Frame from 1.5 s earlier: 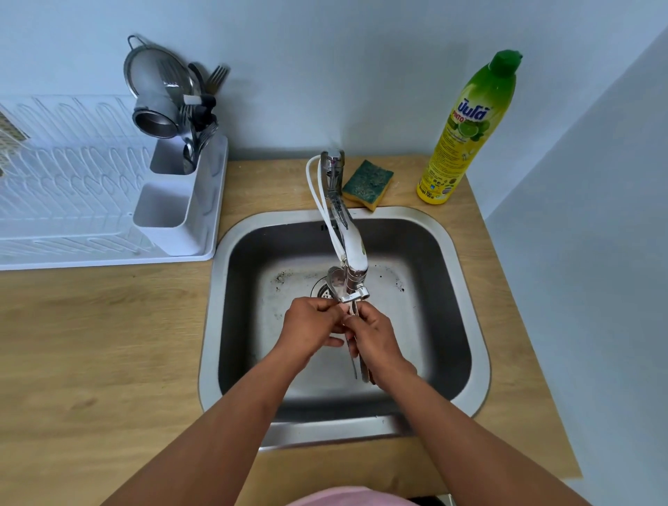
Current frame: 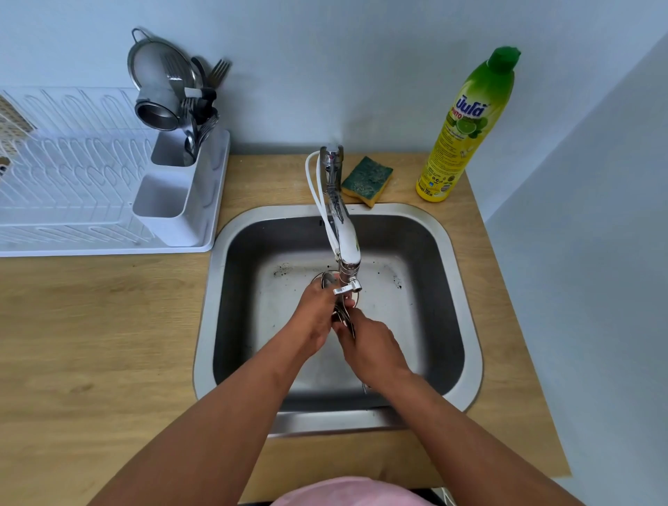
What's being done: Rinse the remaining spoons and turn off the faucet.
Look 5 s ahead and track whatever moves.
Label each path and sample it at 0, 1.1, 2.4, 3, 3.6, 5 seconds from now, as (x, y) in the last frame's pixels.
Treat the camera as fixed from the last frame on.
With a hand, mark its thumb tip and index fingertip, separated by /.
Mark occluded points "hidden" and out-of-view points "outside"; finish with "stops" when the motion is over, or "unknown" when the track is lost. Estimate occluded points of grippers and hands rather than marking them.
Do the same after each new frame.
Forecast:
bunch of metal spoons: (347, 320) (354, 324) (342, 328) (354, 320) (340, 306) (330, 315)
left hand: (343, 285)/(350, 282) (349, 295)/(355, 278) (323, 308)/(334, 297) (366, 289)/(362, 285) (338, 283)/(345, 279) (329, 308)/(332, 323)
right hand: (341, 319)/(344, 314) (352, 337)/(342, 341) (342, 342)/(320, 344) (343, 317)/(340, 321) (339, 313)/(332, 306) (331, 322)/(328, 334)

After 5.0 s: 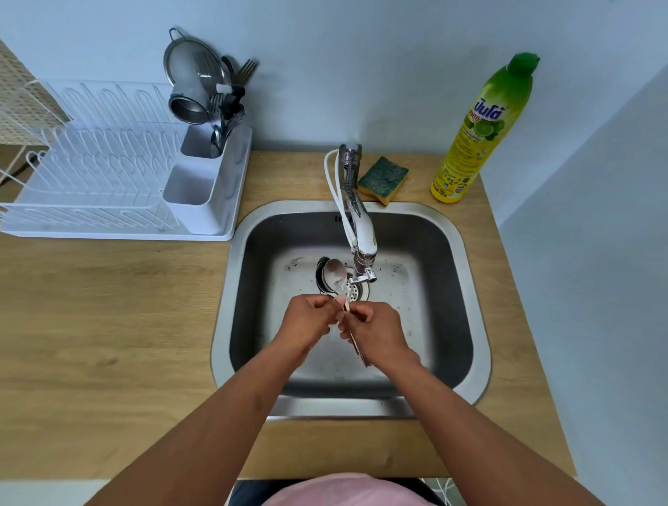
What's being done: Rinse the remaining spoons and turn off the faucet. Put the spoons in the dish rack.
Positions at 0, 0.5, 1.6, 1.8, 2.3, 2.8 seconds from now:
bunch of metal spoons: (343, 307) (292, 271) (259, 208) (262, 209) (232, 195) (127, 83)
chrome faucet handle: (351, 159) (351, 159) (334, 153) (340, 156) (321, 147) (321, 147)
left hand: (342, 299)/(345, 315) (296, 267)/(296, 281) (258, 198)/(260, 207) (261, 202)/(262, 213) (235, 183)/(238, 192) (128, 73)/(130, 76)
right hand: (344, 313)/(340, 324) (295, 283)/(284, 286) (323, 150)/(323, 135) (337, 170)/(342, 164) (239, 196)/(240, 195) (133, 89)/(139, 110)

